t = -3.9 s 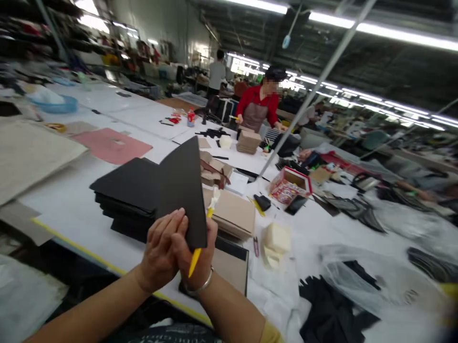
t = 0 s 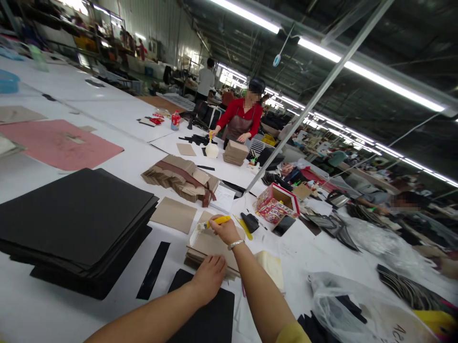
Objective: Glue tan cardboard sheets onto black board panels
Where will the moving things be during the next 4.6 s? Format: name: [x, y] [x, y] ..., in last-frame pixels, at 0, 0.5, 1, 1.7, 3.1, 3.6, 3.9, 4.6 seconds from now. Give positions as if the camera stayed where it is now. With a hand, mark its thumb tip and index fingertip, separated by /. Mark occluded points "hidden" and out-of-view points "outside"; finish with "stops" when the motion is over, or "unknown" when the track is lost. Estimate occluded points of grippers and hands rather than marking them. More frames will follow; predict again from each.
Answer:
yellow-handled glue brush: [217, 222] [258, 232] [256, 288] [275, 313] [240, 338] [238, 338] [238, 337] [236, 331]
tan cardboard sheet: [213, 239] [213, 239] [213, 239] [228, 236] [193, 326] stops
left hand: [223, 275]/[228, 263] [225, 274]/[229, 266] [225, 268]/[227, 258] [224, 264]/[227, 256] [159, 322]/[146, 340] [163, 321]/[147, 339] [163, 321]/[147, 339] [161, 317]/[147, 332]
right hand: [212, 221]/[210, 223] [255, 229]/[253, 231] [251, 288]/[248, 282] [269, 302]/[266, 296] [231, 331]/[234, 333] [232, 330]/[233, 330] [232, 330]/[234, 327] [229, 325]/[231, 324]

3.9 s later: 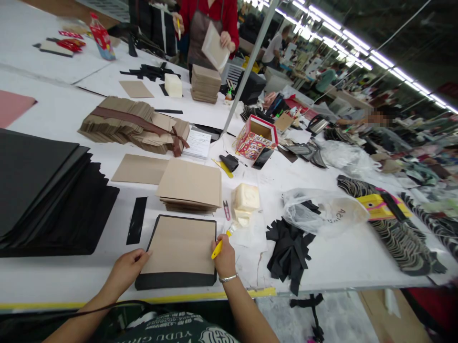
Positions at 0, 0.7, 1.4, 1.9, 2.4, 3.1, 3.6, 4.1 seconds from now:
yellow-handled glue brush: [220, 245] [219, 242] [216, 241] [210, 245] [182, 222] [262, 270] [297, 269] [253, 269]
left hand: [151, 252]/[141, 266] [149, 250]/[139, 262] [148, 250]/[139, 261] [175, 262]/[181, 250] [177, 268]/[181, 249] [193, 269]/[202, 256] [199, 272]/[206, 257] [222, 277]/[224, 247]
right hand: [215, 242]/[217, 240] [212, 240]/[215, 239] [214, 242]/[216, 239] [204, 248]/[205, 240] [176, 219]/[176, 221] [260, 263]/[256, 254] [291, 271]/[292, 265] [241, 274]/[245, 259]

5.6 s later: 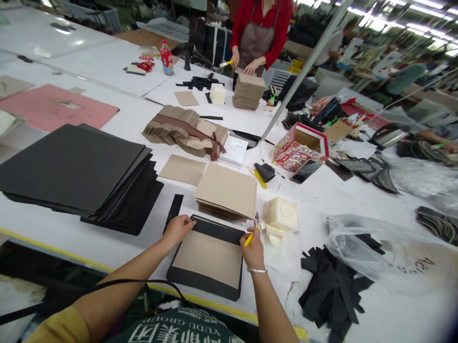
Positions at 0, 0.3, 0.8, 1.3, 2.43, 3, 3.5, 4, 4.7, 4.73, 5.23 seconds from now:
yellow-handled glue brush: [250, 237] [251, 236] [252, 237] [250, 235] [226, 251] [243, 255] [270, 273] [255, 291] [249, 266] [250, 265] [274, 205]
black board panel: [70, 165] [70, 165] [70, 165] [70, 165] [70, 165] [70, 165] [133, 208] [191, 249] [209, 261] stops
left hand: [196, 222]/[190, 228] [197, 221]/[191, 227] [197, 222]/[191, 228] [197, 221]/[191, 227] [211, 256]/[215, 233] [79, 214]/[68, 218] unknown
right hand: [245, 238]/[248, 231] [245, 237]/[248, 230] [246, 239]/[249, 231] [245, 238]/[248, 230] [225, 255]/[221, 244] [234, 253]/[241, 243] [262, 265]/[269, 258] [245, 285]/[249, 275] [243, 262]/[247, 255] [242, 261]/[246, 254] [267, 200]/[260, 199]

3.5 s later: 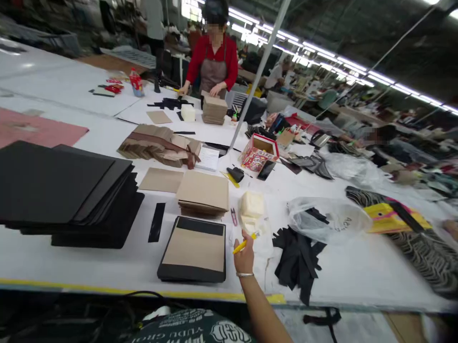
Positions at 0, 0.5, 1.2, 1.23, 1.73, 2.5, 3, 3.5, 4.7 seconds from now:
yellow-handled glue brush: [243, 244] [231, 254] [228, 246] [229, 245] [235, 188] [221, 169] [229, 196] [239, 216] [231, 231]
black board panel: [124, 211] [176, 238] [195, 250] stops
right hand: [237, 240]/[241, 233] [223, 251]/[226, 245] [223, 243]/[226, 238] [222, 243]/[225, 238] [229, 185]/[226, 187] [218, 166]/[217, 172] [225, 197]/[223, 194] [232, 216]/[231, 215] [228, 231]/[226, 230]

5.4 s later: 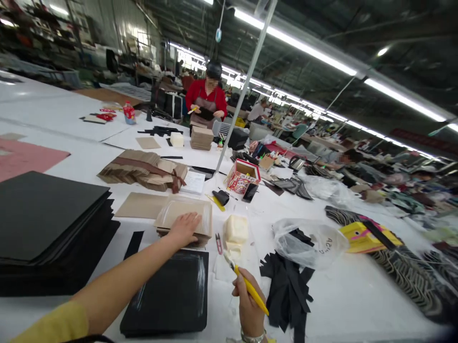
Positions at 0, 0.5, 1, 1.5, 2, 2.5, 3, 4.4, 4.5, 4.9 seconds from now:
yellow-handled glue brush: [247, 284] [237, 273] [231, 262] [217, 296] [209, 276] [207, 272] [206, 272] [211, 272] [211, 259] [180, 250]
tan cardboard sheet: [185, 216] [185, 210] [185, 240] [179, 289] [173, 276] [171, 274] [172, 274] [174, 279] stops
left hand: [196, 238]/[200, 223] [190, 224]/[191, 224] unknown
right hand: [240, 280]/[239, 271] [231, 264]/[231, 263] [220, 256]/[226, 257] [214, 288]/[214, 288] [204, 271]/[206, 271] [205, 267]/[206, 268] [205, 268]/[206, 267] [202, 264]/[203, 256] [205, 254]/[202, 251] [175, 246]/[173, 250]

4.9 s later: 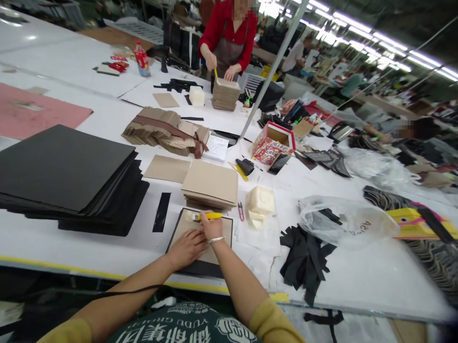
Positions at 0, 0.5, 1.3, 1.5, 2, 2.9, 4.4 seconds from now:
yellow-handled glue brush: [208, 216] [249, 235] [296, 278] [285, 270] [253, 263] [244, 264] [211, 218]
black fabric strip: hidden hidden hidden hidden [261, 264] [256, 262] [206, 268]
black fabric strip: hidden hidden hidden hidden [268, 268] [262, 263] [256, 259]
left hand: [204, 251]/[210, 244] [202, 254]/[210, 247] [202, 257]/[210, 247] [203, 256]/[211, 247] [202, 258]/[209, 246] [203, 258]/[209, 246] [190, 255]/[200, 249]
right hand: [203, 212]/[201, 215] [249, 231]/[245, 232] [290, 277]/[290, 272] [284, 270]/[283, 264] [247, 262]/[253, 257] [244, 266]/[242, 259] [209, 212]/[208, 217]

